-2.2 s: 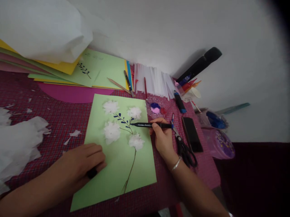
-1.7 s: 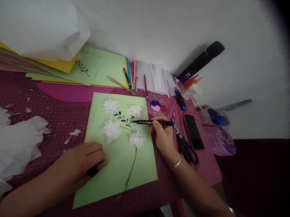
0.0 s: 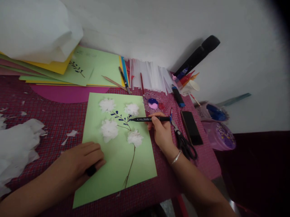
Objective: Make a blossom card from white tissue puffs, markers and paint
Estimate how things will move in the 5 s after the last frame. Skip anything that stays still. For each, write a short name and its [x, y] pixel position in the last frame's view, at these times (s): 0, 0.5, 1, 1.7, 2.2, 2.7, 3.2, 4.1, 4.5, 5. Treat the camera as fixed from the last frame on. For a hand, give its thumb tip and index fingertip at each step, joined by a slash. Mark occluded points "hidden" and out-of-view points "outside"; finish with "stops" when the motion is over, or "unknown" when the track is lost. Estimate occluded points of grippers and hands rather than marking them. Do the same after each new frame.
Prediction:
black marker pen with blue end: [151, 119] [162, 113] [169, 106] [169, 104] [151, 122] [144, 124] [142, 123] [141, 123] [145, 118] [143, 125]
left hand: [94, 160]/[96, 170] [92, 161]/[95, 169] [95, 159]/[96, 168] [97, 159]/[97, 168] [99, 159]/[97, 168] [97, 160]/[98, 168] [98, 159]/[98, 168] [102, 158]/[99, 167] stops
right hand: [152, 116]/[151, 117] [165, 111]/[164, 112] [165, 105]/[167, 104] [168, 104]/[169, 103] [148, 122]/[149, 121] [140, 125]/[141, 123] [140, 122]/[140, 121] [138, 122]/[139, 122] [144, 118]/[143, 117] [139, 125]/[139, 124]

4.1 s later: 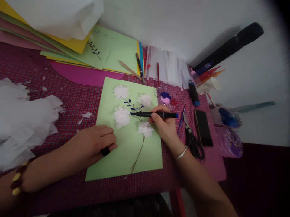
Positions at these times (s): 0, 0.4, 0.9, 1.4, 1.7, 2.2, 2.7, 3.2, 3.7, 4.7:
black marker pen with blue end: [155, 115] [159, 110] [156, 117] [158, 117] [161, 113] [187, 102] [180, 102] [174, 111] [156, 115] [158, 115]
right hand: [151, 113]/[153, 113] [159, 110]/[157, 109] [153, 116]/[153, 115] [154, 115]/[154, 115] [160, 111]/[159, 112] [183, 102]/[186, 100] [176, 102]/[176, 98] [174, 105]/[173, 108] [153, 110]/[153, 114] [157, 114]/[158, 113]

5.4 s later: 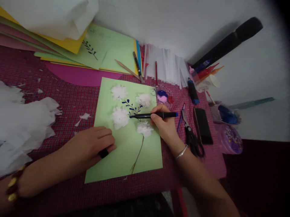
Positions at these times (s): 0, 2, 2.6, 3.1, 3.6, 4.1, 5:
black marker pen with blue end: [155, 115] [180, 100] [181, 99] [165, 114] [162, 112] [160, 113] [159, 115]
right hand: [150, 115]/[152, 114] [175, 98]/[176, 97] [180, 96]/[180, 97] [163, 109]/[160, 113] [157, 110]/[157, 111] [154, 112]/[154, 112] [152, 114]/[153, 115]

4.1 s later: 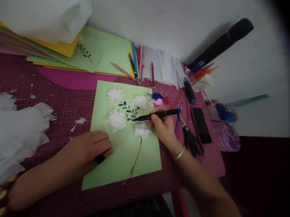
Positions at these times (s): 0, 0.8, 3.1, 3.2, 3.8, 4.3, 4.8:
black marker pen with blue end: [157, 115] [156, 117] [171, 101] [169, 101] [159, 119] [156, 118] [159, 116]
right hand: [151, 114]/[152, 114] [149, 116]/[150, 117] [165, 98]/[164, 96] [164, 98]/[163, 96] [153, 116]/[154, 118] [149, 114]/[152, 118] [153, 113]/[155, 116]

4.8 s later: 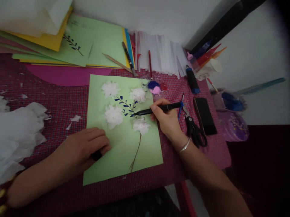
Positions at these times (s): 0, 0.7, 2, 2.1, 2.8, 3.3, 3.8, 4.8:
black marker pen with blue end: [158, 109] [157, 112] [167, 103] [166, 104] [178, 98] [179, 104] [171, 105] [171, 149]
black marker cap: [96, 156] [96, 156] [95, 155] [95, 155] [108, 187] [91, 153] [73, 116] [98, 133]
green card with white tissue blossoms: [121, 124] [121, 124] [121, 124] [121, 124] [121, 124] [121, 124] [128, 124] [129, 132]
left hand: [109, 144]/[105, 152] [105, 144]/[103, 155] [103, 144]/[102, 154] [101, 144]/[104, 152] [118, 177]/[118, 175] unknown
right hand: [151, 106]/[154, 110] [150, 113]/[151, 112] [168, 99]/[163, 100] [167, 99]/[161, 102] [184, 95]/[177, 95] [181, 97]/[180, 102] [172, 100]/[171, 106] [170, 149]/[164, 144]

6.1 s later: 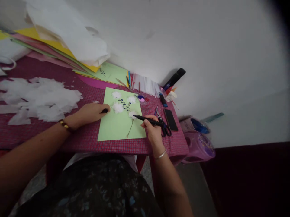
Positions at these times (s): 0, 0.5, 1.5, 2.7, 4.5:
black marker pen with blue end: [149, 121] [158, 100] [148, 97] hidden [146, 121]
right hand: [145, 120]/[146, 118] [159, 96]/[156, 99] [147, 95]/[146, 96] unknown

